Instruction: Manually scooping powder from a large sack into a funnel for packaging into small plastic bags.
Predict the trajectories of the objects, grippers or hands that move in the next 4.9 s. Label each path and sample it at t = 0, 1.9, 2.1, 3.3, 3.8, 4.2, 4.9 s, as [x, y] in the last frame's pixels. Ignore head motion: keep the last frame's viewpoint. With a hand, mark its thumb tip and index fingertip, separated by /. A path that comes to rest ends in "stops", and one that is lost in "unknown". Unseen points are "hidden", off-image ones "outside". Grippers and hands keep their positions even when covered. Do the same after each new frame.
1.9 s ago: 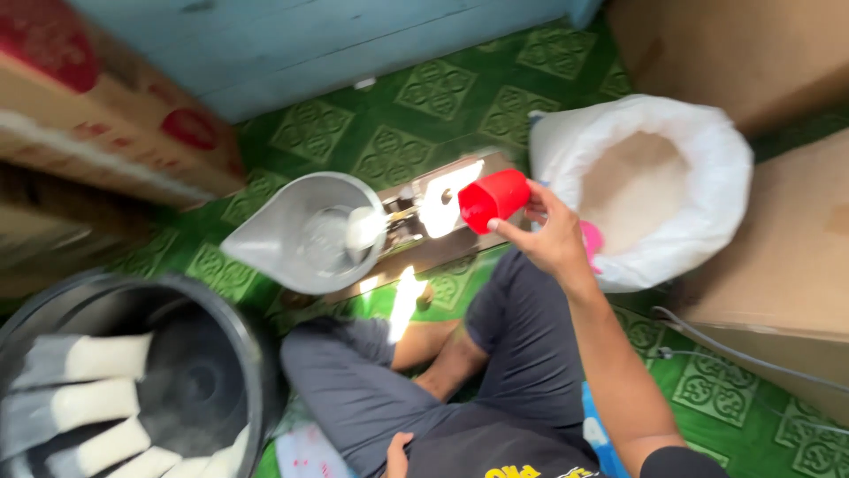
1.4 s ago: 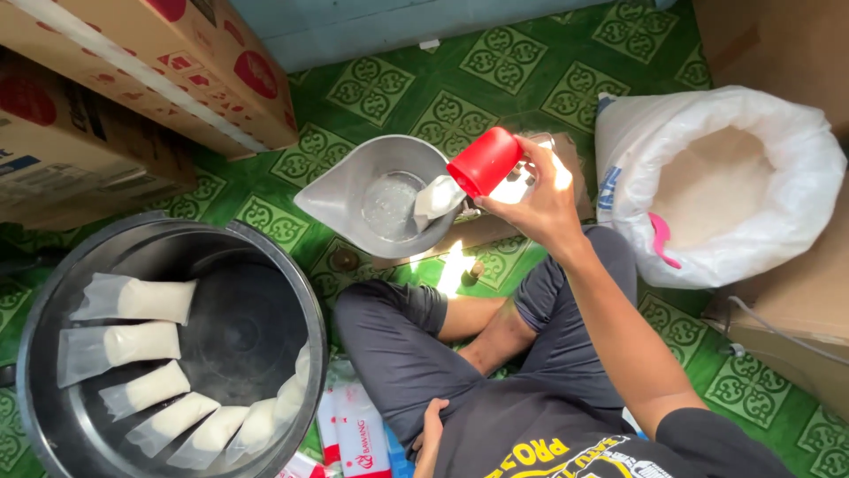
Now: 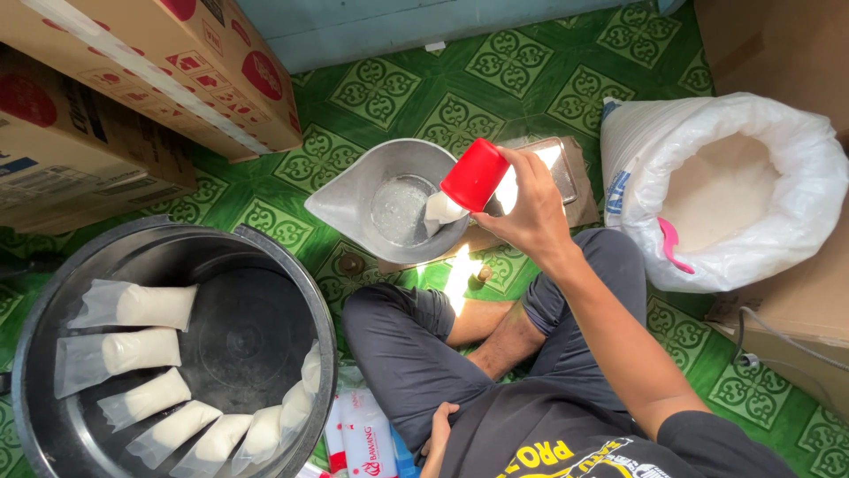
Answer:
red plastic cup: [475, 175] [757, 187] [790, 187] [610, 150] [502, 166] [498, 167] [487, 170]
right hand: [479, 214]/[498, 149] [729, 199]/[772, 189] [767, 202]/[813, 195] [612, 174]/[639, 140] [498, 204]/[532, 143] [493, 206]/[524, 144] [486, 207]/[511, 143]

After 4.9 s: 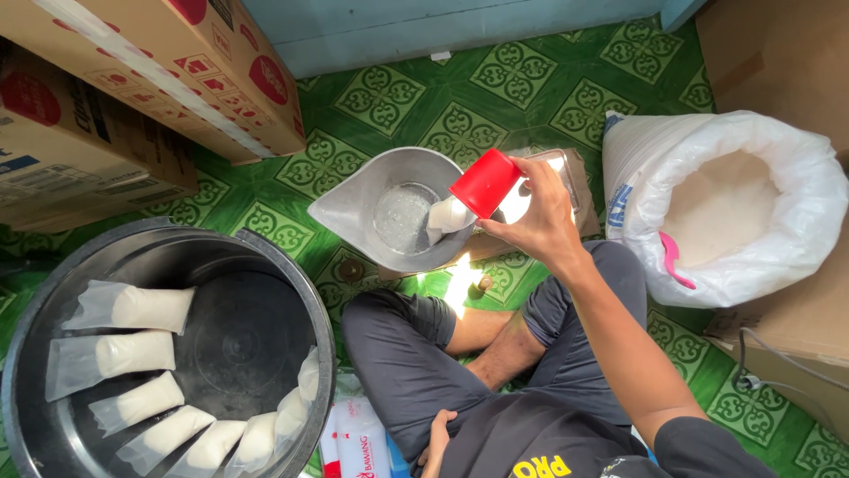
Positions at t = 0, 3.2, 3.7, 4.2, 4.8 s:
red plastic cup: [486, 183] [753, 195] [819, 201] [655, 168] [492, 171]
right hand: [483, 219]/[509, 159] [732, 210]/[768, 200] [801, 208]/[846, 213] [657, 193]/[679, 166] [493, 211]/[520, 154]

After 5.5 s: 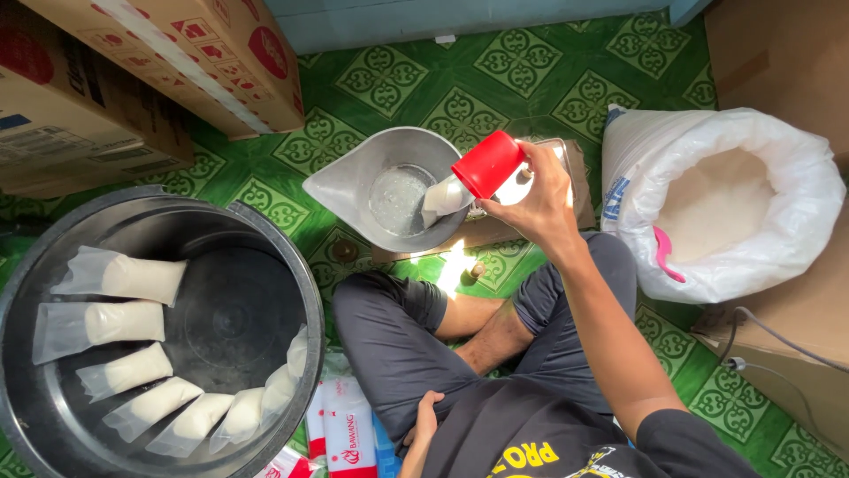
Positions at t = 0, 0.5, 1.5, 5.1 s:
red plastic cup: [487, 165] [482, 166] [481, 164] [723, 179]
right hand: [481, 200]/[514, 143] [477, 202]/[507, 145] [477, 202]/[505, 144] [708, 199]/[752, 186]

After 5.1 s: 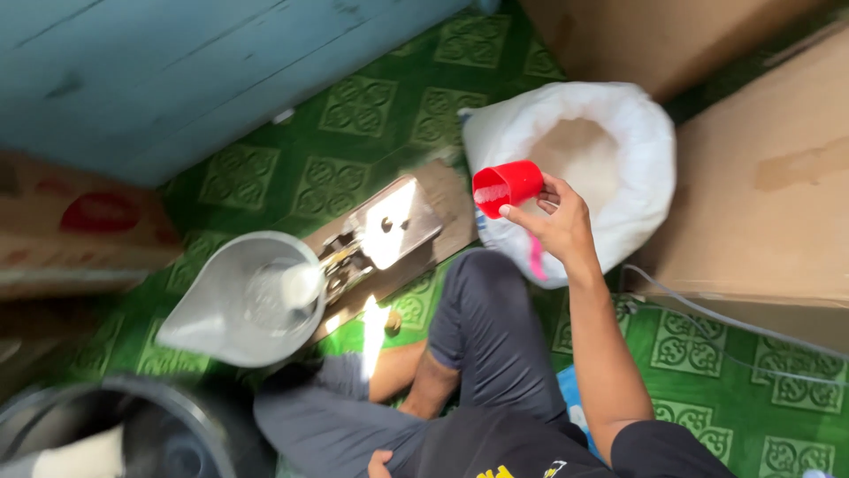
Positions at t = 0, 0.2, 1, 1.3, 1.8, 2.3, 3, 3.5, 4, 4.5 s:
red plastic cup: [508, 187] [440, 215] [272, 287] [271, 290] [268, 288] [270, 287] [269, 287] [264, 289] [266, 286] [291, 273]
right hand: [500, 214]/[539, 179] [445, 242]/[463, 200] [284, 318]/[284, 261] [285, 319]/[280, 265] [282, 319]/[275, 263] [286, 317]/[277, 260] [286, 317]/[275, 260] [285, 318]/[269, 263] [287, 315]/[270, 260] [302, 302]/[311, 247]

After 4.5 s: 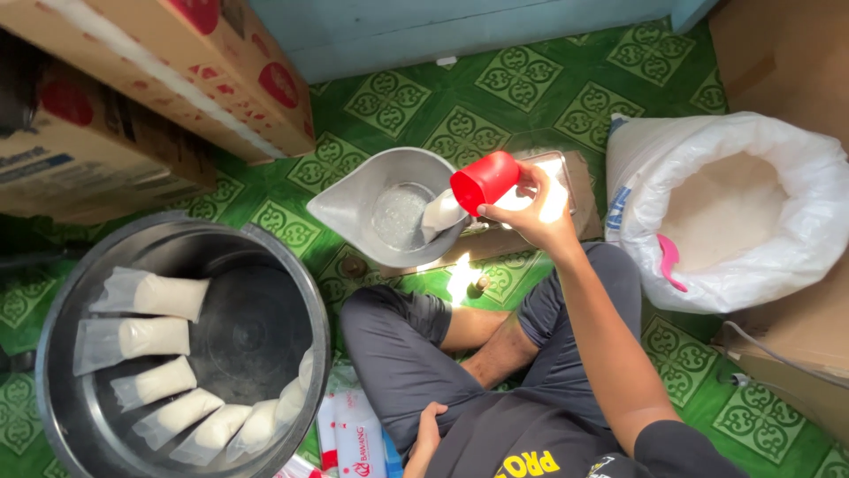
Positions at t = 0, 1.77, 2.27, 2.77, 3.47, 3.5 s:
red plastic cup: [484, 182] [813, 205] [773, 208] [580, 183] [490, 186] [489, 186]
right hand: [485, 212]/[510, 166] [787, 220]/[845, 216] [757, 225]/[802, 215] [586, 210]/[604, 174] [484, 214]/[519, 168] [483, 213]/[518, 168]

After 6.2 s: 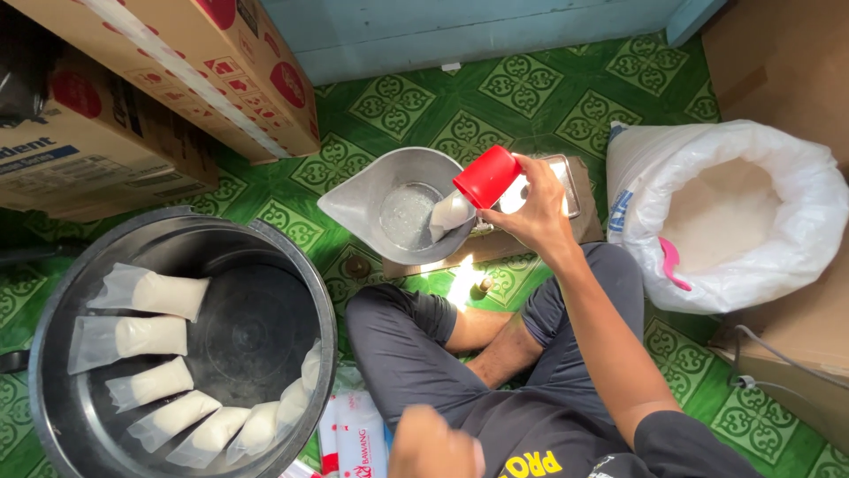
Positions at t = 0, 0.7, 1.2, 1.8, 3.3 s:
left hand: [472, 449]/[467, 455] [424, 386]/[425, 410] [425, 379]/[423, 402] stops

